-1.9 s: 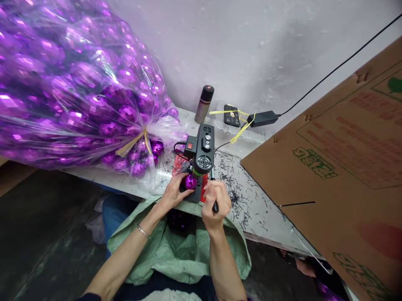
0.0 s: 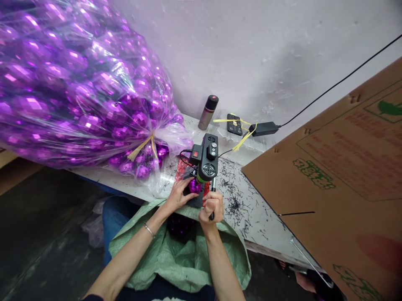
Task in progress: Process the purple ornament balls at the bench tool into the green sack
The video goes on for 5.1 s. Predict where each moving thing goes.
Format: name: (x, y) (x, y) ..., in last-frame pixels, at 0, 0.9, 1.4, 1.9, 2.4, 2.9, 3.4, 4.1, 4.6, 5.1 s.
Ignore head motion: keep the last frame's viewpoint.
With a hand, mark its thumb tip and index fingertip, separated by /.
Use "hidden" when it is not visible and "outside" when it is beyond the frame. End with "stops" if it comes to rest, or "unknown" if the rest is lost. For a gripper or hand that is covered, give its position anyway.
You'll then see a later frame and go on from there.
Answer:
shiny purple ornament ball: (195, 186) (192, 195) (185, 209) hidden hidden hidden hidden hidden hidden hidden
shiny purple ornament ball: hidden hidden (158, 151) (170, 185) (193, 188) (197, 186) (196, 186) (193, 187) (189, 204) (177, 238)
drill press lever with black grip: (212, 212) (224, 204) (217, 210) (218, 209) (218, 210) (218, 211) (212, 213) (209, 212) (222, 210) (218, 210)
left hand: (197, 194)/(195, 178) (196, 204)/(192, 184) (165, 157)/(168, 149) (171, 185)/(169, 174) (193, 192)/(191, 179) (198, 192)/(196, 178) (198, 192)/(195, 179) (200, 193)/(196, 179) (192, 209)/(190, 188) (163, 170)/(161, 159)
right hand: (210, 203)/(203, 207) (219, 190)/(212, 202) (215, 196)/(207, 206) (215, 195)/(207, 205) (215, 195)/(207, 205) (214, 196)/(207, 205) (212, 202)/(204, 207) (209, 203)/(201, 208) (218, 193)/(210, 204) (216, 196)/(207, 207)

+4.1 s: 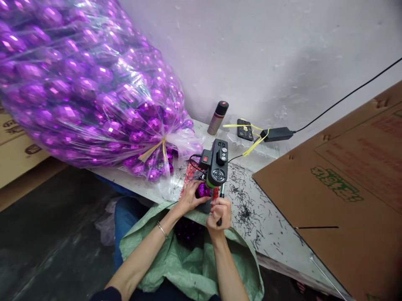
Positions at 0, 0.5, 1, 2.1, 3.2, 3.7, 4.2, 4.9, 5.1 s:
shiny purple ornament ball: (203, 191) (199, 208) (187, 242) hidden hidden hidden hidden hidden hidden
shiny purple ornament ball: hidden hidden (163, 166) (196, 189) (248, 212) (256, 219) (228, 204) (202, 189) (205, 191)
drill press lever with black grip: (219, 218) (232, 217) (228, 217) (232, 216) stops
left hand: (209, 198)/(205, 184) (201, 214)/(199, 192) (172, 174)/(171, 162) (197, 197)/(193, 183) unknown
right hand: (219, 209)/(210, 214) (229, 198)/(220, 209) (227, 201)/(217, 212) (228, 200)/(219, 209) (225, 201)/(216, 205) unknown

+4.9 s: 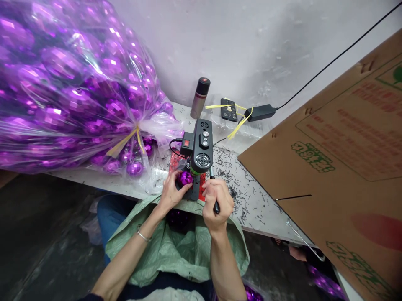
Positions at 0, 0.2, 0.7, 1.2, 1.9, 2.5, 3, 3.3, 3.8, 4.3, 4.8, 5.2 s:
shiny purple ornament ball: hidden hidden hidden hidden hidden hidden (151, 161) (172, 186) (173, 179) (184, 179) (190, 180) (190, 179)
drill press lever with black grip: (216, 204) (216, 204) (210, 207) (207, 207) (217, 201) (212, 203) (212, 204) (212, 203) (214, 204) (214, 205) (212, 206) (208, 207)
left hand: (190, 183)/(182, 172) (193, 186)/(187, 173) (194, 185)/(187, 172) (194, 185)/(187, 173) (192, 184)/(185, 171) (157, 162)/(159, 152) (156, 160)/(152, 150) (171, 179)/(171, 174) (174, 175)/(173, 167) (187, 184)/(180, 171) (193, 186)/(187, 172) (192, 186)/(187, 173)
right hand: (211, 188)/(202, 198) (210, 189)/(202, 198) (207, 194)/(198, 200) (206, 198)/(198, 201) (211, 185)/(203, 197) (209, 189)/(200, 199) (209, 189)/(200, 200) (209, 189)/(200, 200) (211, 188)/(202, 199) (208, 189)/(200, 200) (207, 191)/(199, 200) (205, 196)/(197, 200)

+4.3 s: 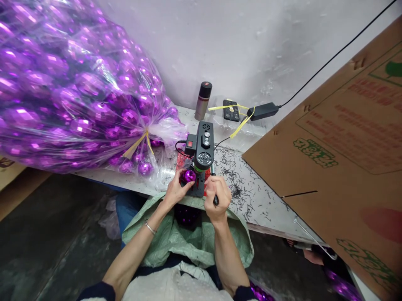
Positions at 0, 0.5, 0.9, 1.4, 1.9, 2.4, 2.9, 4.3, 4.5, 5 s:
shiny purple ornament ball: (189, 176) (195, 176) (195, 176) (193, 177) (193, 180) (187, 210) hidden hidden hidden hidden
left hand: (193, 181)/(186, 170) (198, 184)/(193, 171) (198, 184)/(192, 171) (198, 184)/(193, 171) (198, 181)/(193, 169) (176, 179)/(173, 166) (160, 148)/(161, 137) (194, 177)/(186, 166) (196, 179)/(188, 166) (198, 185)/(194, 170)
right hand: (210, 184)/(204, 194) (210, 186)/(203, 194) (208, 191)/(201, 194) (207, 192)/(201, 195) (208, 189)/(201, 195) (210, 186)/(203, 196) (210, 186)/(202, 195) (213, 181)/(205, 190) stops

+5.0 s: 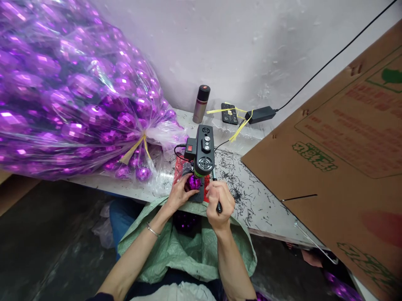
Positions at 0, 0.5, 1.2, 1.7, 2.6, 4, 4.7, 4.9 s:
shiny purple ornament ball: (194, 181) (194, 182) (193, 185) (190, 189) (168, 188) hidden hidden hidden
shiny purple ornament ball: hidden hidden hidden hidden (168, 154) (194, 181) stops
left hand: (197, 189)/(193, 174) (197, 189)/(193, 175) (198, 189)/(193, 174) (197, 192)/(193, 175) (172, 159)/(166, 150) (198, 188)/(193, 174) stops
right hand: (213, 189)/(206, 199) (210, 197)/(202, 201) (210, 198)/(202, 202) (216, 186)/(208, 197) (212, 193)/(204, 203) (216, 187)/(207, 196) (210, 197)/(202, 201) (210, 198)/(202, 202)

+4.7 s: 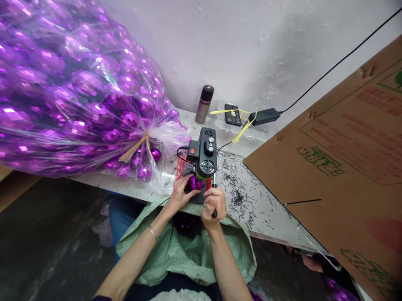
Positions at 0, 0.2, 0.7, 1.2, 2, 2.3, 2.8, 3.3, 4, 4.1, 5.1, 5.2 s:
shiny purple ornament ball: (196, 182) (196, 182) (196, 181) (192, 202) hidden hidden hidden hidden hidden hidden hidden hidden
shiny purple ornament ball: (155, 155) (155, 155) (155, 155) (155, 155) (162, 168) (180, 187) (196, 185) (197, 184) (196, 185) (196, 186) (182, 248) (182, 248)
drill press lever with black grip: (214, 210) (213, 209) (212, 208) (224, 205) (224, 204) (227, 201) (224, 205) (219, 209) (213, 209) (213, 210) (218, 207) (218, 209)
left hand: (198, 189)/(193, 175) (198, 190)/(193, 175) (198, 189)/(193, 175) (196, 217)/(188, 192) (170, 167)/(165, 154) (182, 180)/(182, 176) (196, 188)/(194, 174) (199, 189)/(195, 175) (200, 188)/(195, 175) (200, 188)/(195, 175) (177, 159)/(177, 153) unknown
right hand: (212, 199)/(204, 203) (212, 200)/(204, 204) (210, 201)/(203, 204) (219, 188)/(210, 200) (218, 187)/(211, 200) (220, 183)/(213, 197) (218, 187)/(208, 194) (214, 194)/(206, 202) (211, 201)/(203, 203) (211, 201)/(203, 203) (215, 194)/(207, 204) (215, 194)/(207, 204)

